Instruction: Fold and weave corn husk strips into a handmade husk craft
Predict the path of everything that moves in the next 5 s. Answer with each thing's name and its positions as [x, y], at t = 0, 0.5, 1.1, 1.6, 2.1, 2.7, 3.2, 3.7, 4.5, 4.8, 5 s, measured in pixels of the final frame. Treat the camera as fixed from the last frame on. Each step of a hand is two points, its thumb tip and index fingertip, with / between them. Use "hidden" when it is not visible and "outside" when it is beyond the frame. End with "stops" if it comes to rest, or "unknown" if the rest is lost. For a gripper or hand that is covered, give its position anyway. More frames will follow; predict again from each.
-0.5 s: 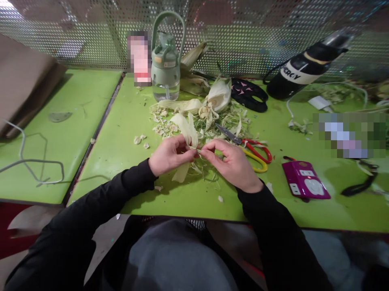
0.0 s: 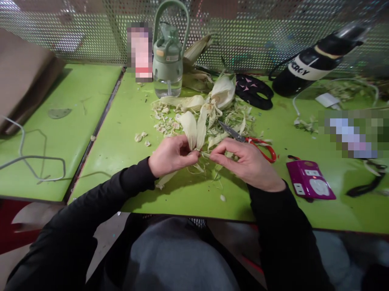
woven corn husk strips: [197, 151] [199, 153] [206, 165] [208, 168] [208, 176] [204, 152] [203, 149] [200, 145] [201, 144] [203, 147] [203, 149]
left hand: [198, 155]/[196, 153] [204, 159]/[200, 159] [209, 169]/[210, 173] [217, 180]/[212, 180] [217, 187]/[213, 190] [206, 156]/[205, 162] [206, 148]/[204, 158] [204, 150]/[199, 148] [200, 146]/[201, 148] [199, 149]/[200, 150] [198, 149]/[199, 150]
right hand: [208, 152]/[213, 159] [200, 145]/[202, 148] [201, 145]/[204, 150] [204, 146]/[205, 151] [200, 148]/[201, 153] [206, 149]/[208, 152] [209, 146]/[212, 145] [202, 150]/[205, 148] [208, 152]/[210, 155] [201, 154]/[206, 166] [203, 157]/[210, 172]

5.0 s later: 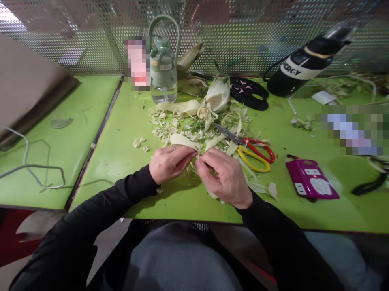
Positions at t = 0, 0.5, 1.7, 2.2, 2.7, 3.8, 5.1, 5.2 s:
woven corn husk strips: [198, 152] [197, 150] [199, 154] [199, 160] [195, 150] [194, 149] [195, 153] [196, 154]
left hand: [194, 152]/[195, 153] [197, 149]/[196, 154] [204, 152]/[198, 162] [208, 165]/[203, 167] [199, 156]/[197, 155] [194, 147]/[195, 151] [195, 156]/[194, 158] [195, 155]/[196, 158]
right hand: [199, 159]/[206, 174] [199, 155]/[203, 163] [201, 144]/[206, 153] [199, 146]/[205, 155] [200, 145]/[203, 151] [196, 147]/[200, 155] [196, 145]/[197, 154] [199, 144]/[200, 151]

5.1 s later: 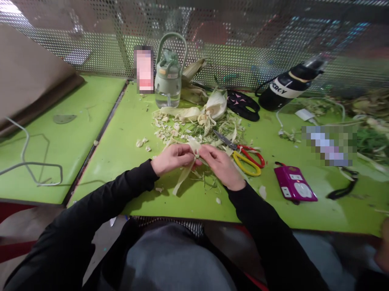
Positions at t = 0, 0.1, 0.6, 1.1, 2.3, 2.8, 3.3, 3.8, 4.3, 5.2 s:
woven corn husk strips: [196, 155] [197, 156] [197, 158] [201, 162] [194, 150] [196, 150] [195, 150] [190, 150] [195, 153] [194, 152]
left hand: [195, 157]/[195, 159] [196, 157]/[197, 160] [200, 162]/[198, 162] [203, 166]/[200, 169] [194, 152]/[195, 147] [198, 154]/[192, 153] [197, 155]/[192, 152] [190, 156]/[185, 156] [201, 161]/[192, 162] [192, 154]/[188, 161]
right hand: [198, 148]/[197, 156] [200, 146]/[200, 154] [201, 148]/[204, 155] [197, 153]/[199, 153] [196, 153]/[196, 153] [197, 148]/[201, 152] [195, 150]/[199, 151] [193, 155]/[193, 156] [199, 151]/[204, 139] [195, 153]/[195, 152]

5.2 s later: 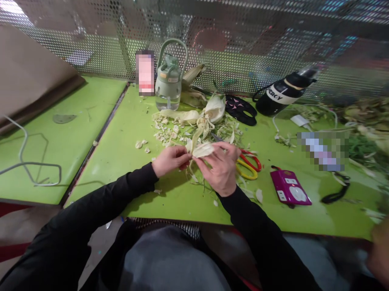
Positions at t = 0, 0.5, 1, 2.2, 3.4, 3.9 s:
woven corn husk strips: [192, 154] [191, 151] [195, 156] [196, 161] [191, 160] [190, 157]
left hand: [191, 156]/[186, 163] [194, 153]/[193, 159] [194, 161]/[189, 168] [197, 167]/[193, 172] [193, 168]/[191, 167] [194, 165]/[192, 166]
right hand: [193, 155]/[194, 154] [196, 153]/[193, 148] [196, 150]/[199, 156] [200, 149]/[197, 152] [194, 162]/[192, 161] [193, 159]/[191, 162]

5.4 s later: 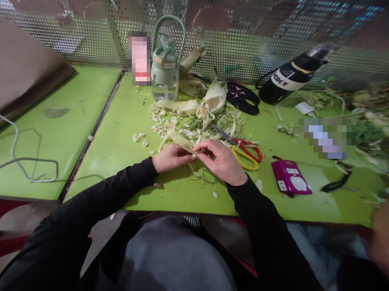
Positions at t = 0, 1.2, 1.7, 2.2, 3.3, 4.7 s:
woven corn husk strips: [193, 152] [194, 146] [196, 152] [198, 158] [199, 156] [186, 137]
right hand: [198, 151]/[196, 152] [198, 142]/[196, 141] [197, 143]/[196, 146] [203, 138]/[207, 132] [196, 142]/[194, 149] [193, 151]/[198, 153]

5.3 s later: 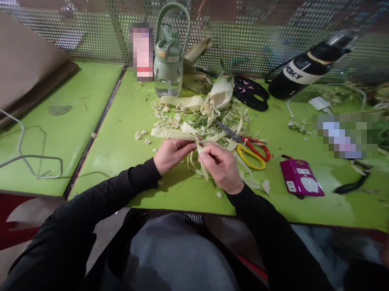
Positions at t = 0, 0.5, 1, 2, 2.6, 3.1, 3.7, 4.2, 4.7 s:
woven corn husk strips: [197, 141] [194, 142] [202, 153] [196, 147] [196, 147] [197, 149] [197, 151] [200, 158] [205, 163]
right hand: [199, 153]/[204, 165] [190, 164]/[196, 174] [199, 144]/[201, 150] [200, 147]/[200, 149] [203, 148]/[206, 155] [200, 143]/[195, 146] [209, 134]/[201, 143] [195, 150]/[195, 151] [202, 145]/[206, 151]

